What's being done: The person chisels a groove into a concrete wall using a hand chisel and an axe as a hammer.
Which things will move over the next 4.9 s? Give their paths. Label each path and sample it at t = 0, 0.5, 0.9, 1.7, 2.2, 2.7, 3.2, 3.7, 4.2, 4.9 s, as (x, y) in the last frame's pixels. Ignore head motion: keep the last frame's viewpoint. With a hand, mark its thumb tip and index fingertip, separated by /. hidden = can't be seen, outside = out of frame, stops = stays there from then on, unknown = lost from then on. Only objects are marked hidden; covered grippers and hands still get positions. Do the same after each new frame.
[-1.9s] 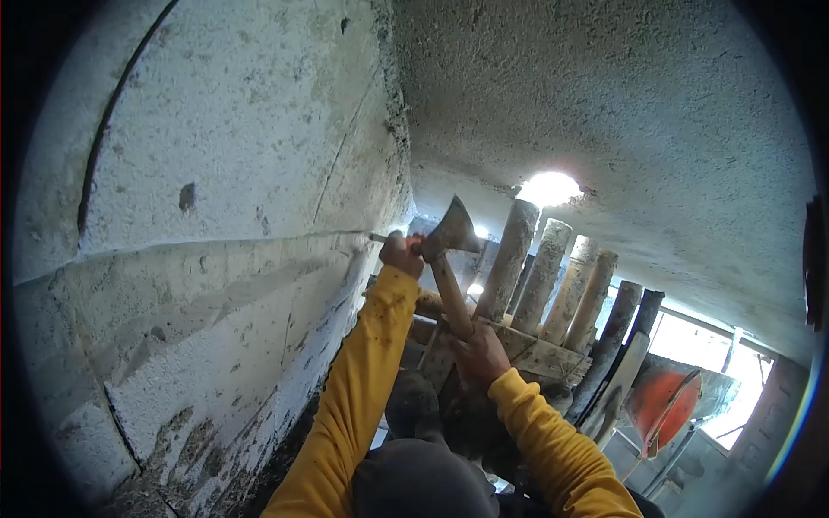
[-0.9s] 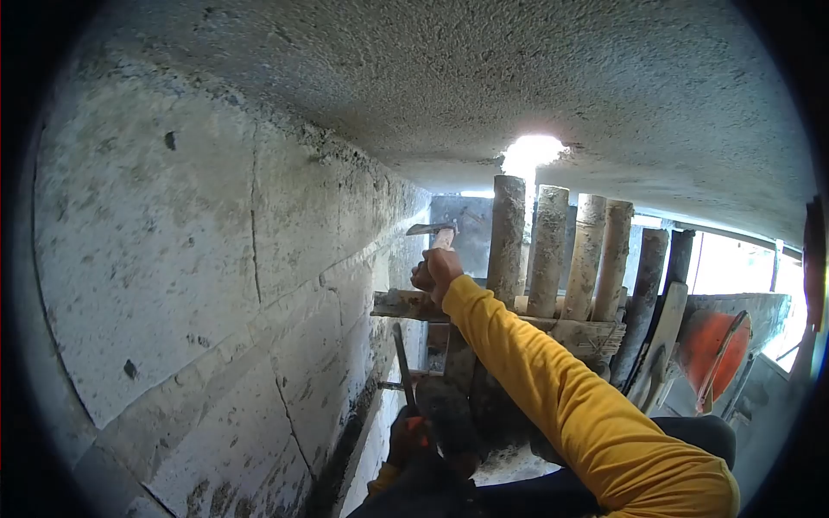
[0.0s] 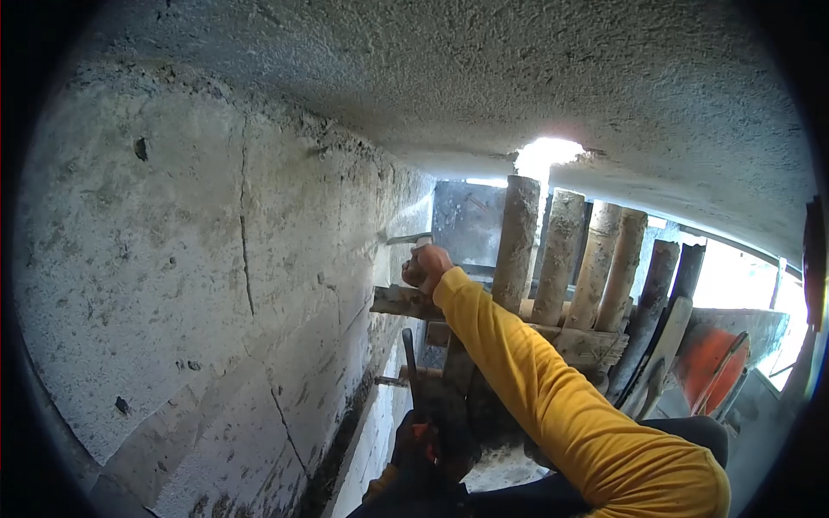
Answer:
wooden-handled axe: (422, 243) (418, 243) (419, 241) (461, 207) (456, 221) (475, 223) (471, 235) (436, 245) (414, 248) (461, 249)
right hand: (411, 253)/(412, 258) (410, 247)/(404, 248) (408, 247)/(406, 249) (432, 225)/(441, 223) (424, 244)/(429, 239) (422, 246)/(419, 247) (411, 256)/(410, 256) (411, 254)/(405, 264) (410, 258)/(410, 267) (424, 261)/(425, 264)

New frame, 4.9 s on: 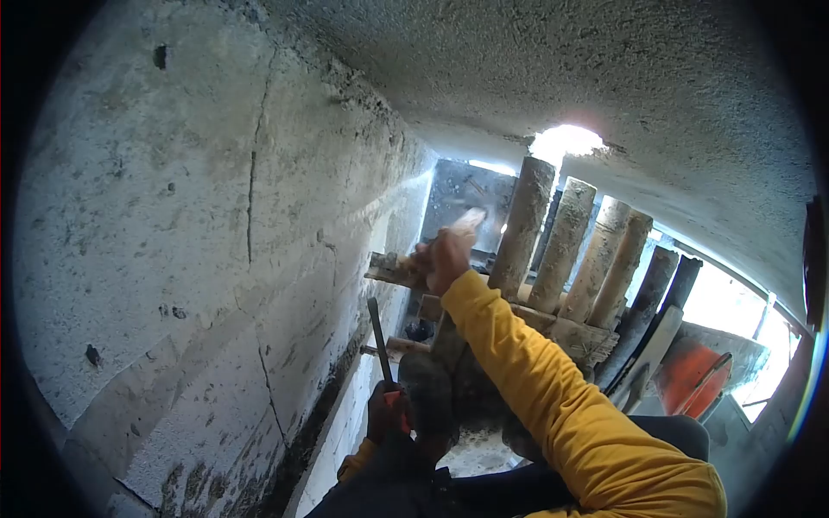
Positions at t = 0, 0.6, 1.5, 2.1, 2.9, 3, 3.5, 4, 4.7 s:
wooden-handled axe: (468, 223) (422, 220) (557, 339) (495, 333) (471, 274) (437, 258) (419, 232) (416, 238) (410, 251)
chisel with orange grip: (387, 373) (386, 369) (404, 273) (404, 232) (399, 214) (400, 215) (402, 214) (396, 208) (391, 206)
left hand: (404, 394)/(400, 391) (396, 388)/(397, 387) (398, 259)/(407, 267) (403, 220)/(409, 227) (389, 201)/(398, 201) (393, 200)/(404, 202) (395, 199)/(405, 200) (388, 194)/(399, 195) (386, 193)/(399, 195)
right hand: (429, 230)/(429, 233) (418, 236)/(420, 242) (558, 379)/(569, 354) (508, 346)/(518, 326) (432, 319)/(445, 316) (418, 321)/(431, 322) (409, 292)/(415, 305) (418, 309)/(433, 305) (415, 310)/(430, 306)

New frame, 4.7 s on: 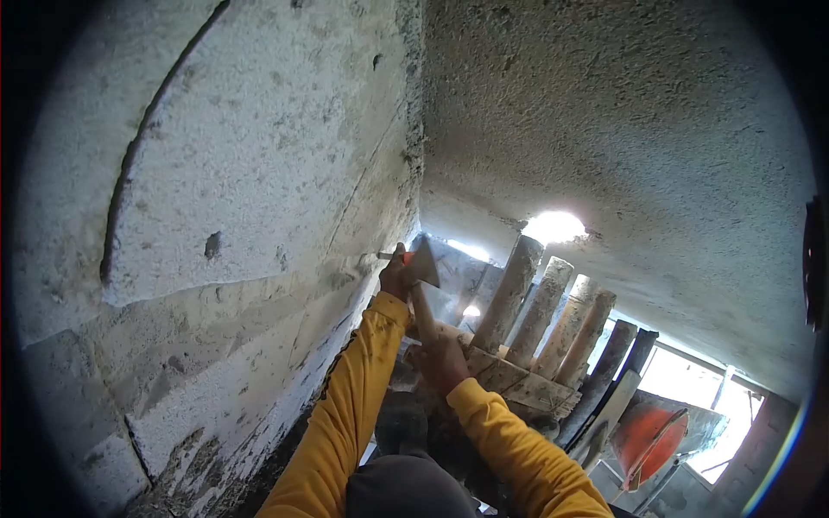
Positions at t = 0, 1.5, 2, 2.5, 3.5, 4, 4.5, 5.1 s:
wooden-handled axe: (420, 295) (497, 304) (456, 294) (469, 294) (428, 295) (432, 298) (489, 300) (480, 305)
chisel with orange grip: (399, 258) (416, 274) (413, 263) (413, 263) (391, 262) (401, 272) (412, 268) (409, 265)
left hand: (398, 245)/(408, 250) (427, 263)/(426, 268) (429, 249)/(431, 253) (421, 251)/(423, 255) (406, 252)/(409, 253) (402, 258)/(403, 262) (418, 255)/(419, 261) (408, 253)/(413, 255)
right hand: (416, 346)/(428, 346) (464, 358)/(470, 365) (442, 348)/(450, 351) (444, 349)/(452, 349) (422, 354)/(436, 351) (427, 359)/(440, 357) (469, 345)/(468, 350) (438, 347)/(446, 346)

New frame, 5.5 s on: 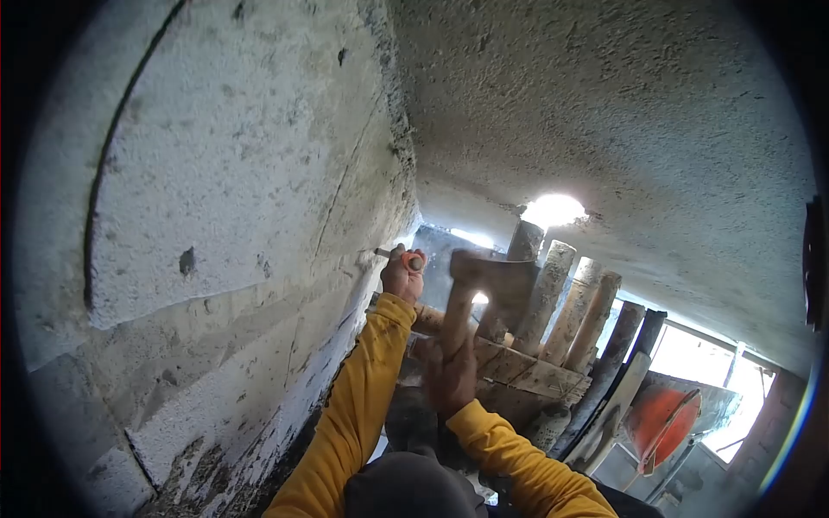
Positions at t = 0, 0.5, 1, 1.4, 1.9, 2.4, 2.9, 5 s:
wooden-handled axe: (462, 298) (412, 289) (392, 303) (407, 291) (482, 295) (475, 293) (452, 281) (451, 298)
chisel with orange grip: (404, 259) (392, 259) (379, 260) (378, 257) (427, 275) (416, 264) (408, 259) hidden
left hand: (398, 246)/(402, 245) (398, 254)/(394, 254) (384, 250)/(387, 246) (386, 250)/(392, 246) (426, 263)/(428, 267) (412, 251)/(416, 256) (402, 248)/(406, 251) (412, 264)/(408, 265)
right hand: (427, 341)/(440, 336) (420, 346)/(435, 340) (418, 355)/(425, 352) (424, 352)/(428, 347) (464, 342)/(470, 344) (456, 339)/(461, 340) (435, 333)/(447, 331) (444, 349)/(449, 348)

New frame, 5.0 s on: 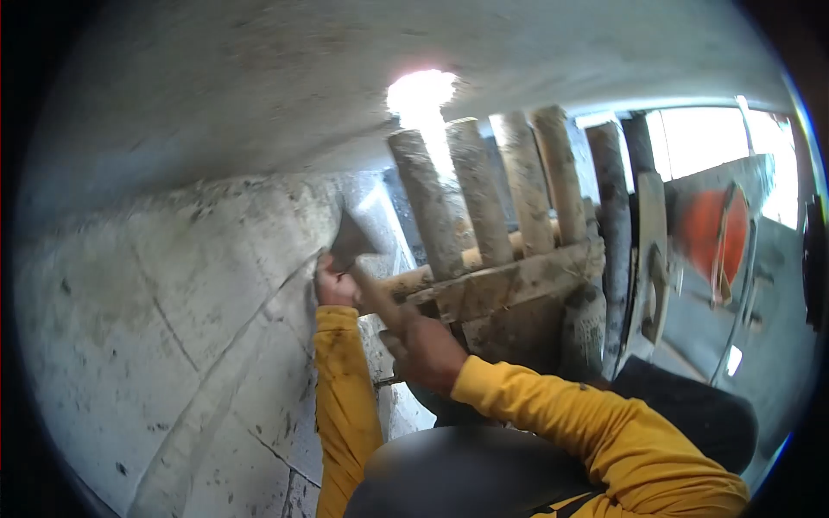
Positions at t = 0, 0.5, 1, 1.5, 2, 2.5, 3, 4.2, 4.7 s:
wooden-handled axe: (364, 278) (377, 248) (391, 251) (362, 285) (365, 268) (375, 253) (359, 275) (317, 323) (373, 243)
chisel with orange grip: hidden (360, 248) (354, 249) (339, 256) (343, 250) (335, 247) (335, 247) (315, 267) (337, 262)
left hand: (337, 254)/(333, 259) (363, 236)/(363, 241) (357, 235)/(359, 237) (332, 247)/(336, 251) (336, 245)/(340, 246) (323, 246)/(328, 242) (319, 249)/(323, 243) (306, 262)/(309, 253) (331, 252)/(331, 252)
right hand: (389, 335)/(402, 324) (390, 315)/(400, 309) (395, 318)/(404, 318) (394, 339)/(406, 322) (384, 326)/(401, 310) (378, 318)/(392, 303) (355, 336)/(372, 324) (369, 356)/(376, 338) (393, 307)/(410, 294)

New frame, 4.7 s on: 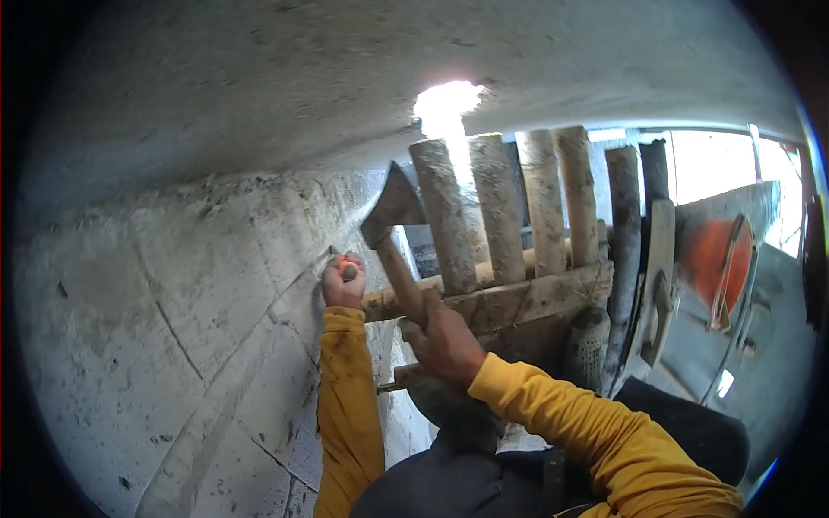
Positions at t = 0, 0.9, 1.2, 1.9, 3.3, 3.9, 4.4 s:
wooden-handled axe: (390, 254) (381, 258) (379, 248) (389, 264) (327, 285) (328, 296) (334, 285)
chisel with orange grip: (345, 265) (356, 252) (345, 249) (342, 245) (322, 260) stops
left hand: (340, 255)/(339, 255) (379, 245)/(370, 245) (338, 244)/(343, 241) (326, 240)/(332, 236) (311, 252)/(309, 260) (314, 256)/(311, 253) (314, 255)/(311, 252)
right hand: (407, 321)/(423, 308) (396, 329)/(410, 319) (394, 322)/(406, 311) (366, 331)/(381, 314) (365, 339)/(374, 324) (371, 347)/(378, 328) (374, 334)/(381, 318)

